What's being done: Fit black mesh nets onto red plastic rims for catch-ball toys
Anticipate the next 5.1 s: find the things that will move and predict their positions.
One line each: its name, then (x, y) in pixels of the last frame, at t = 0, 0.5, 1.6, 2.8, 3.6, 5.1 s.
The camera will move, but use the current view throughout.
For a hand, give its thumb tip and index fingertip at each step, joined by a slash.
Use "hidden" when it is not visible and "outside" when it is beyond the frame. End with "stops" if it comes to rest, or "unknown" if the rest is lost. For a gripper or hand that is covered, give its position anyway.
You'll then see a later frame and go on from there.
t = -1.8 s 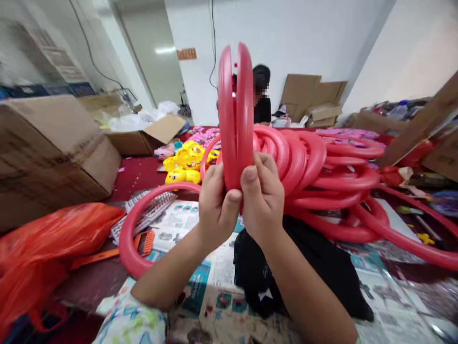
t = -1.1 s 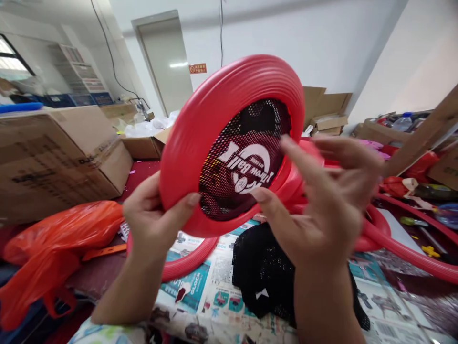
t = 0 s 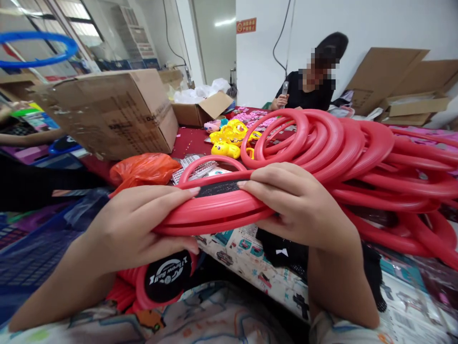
red catch-ball rim with black mesh: (213, 203) (218, 196) (209, 193) (208, 203) (205, 203) (209, 186)
left hand: (198, 240)/(204, 190) (194, 217)/(191, 191) (213, 219)/(202, 190) (191, 226)/(184, 199) (196, 227)/(186, 196) (193, 218)/(192, 181)
right hand: (251, 207)/(240, 187) (253, 195)/(242, 171) (220, 206)/(216, 186) (235, 207)/(232, 193) (220, 221)/(222, 192) (237, 187)/(230, 174)

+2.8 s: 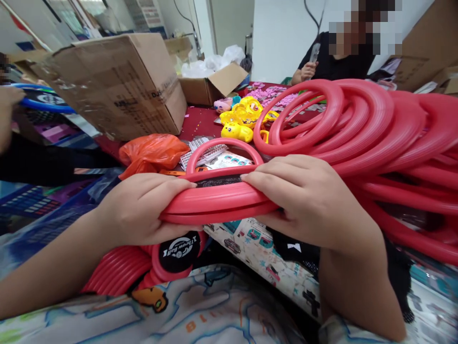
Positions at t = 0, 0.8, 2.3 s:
red catch-ball rim with black mesh: (218, 195) (214, 194) (219, 175)
left hand: (198, 220)/(191, 188) (203, 221)/(194, 184) (201, 209)/(200, 169)
right hand: (250, 202)/(246, 184) (231, 217)/(235, 182) (254, 179)/(245, 162)

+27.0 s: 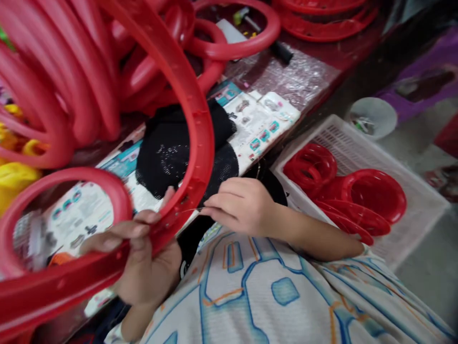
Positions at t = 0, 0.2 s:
red plastic half-rim with pegs: (107, 158) (79, 151)
right hand: (197, 215)/(204, 205) (197, 203)/(201, 199)

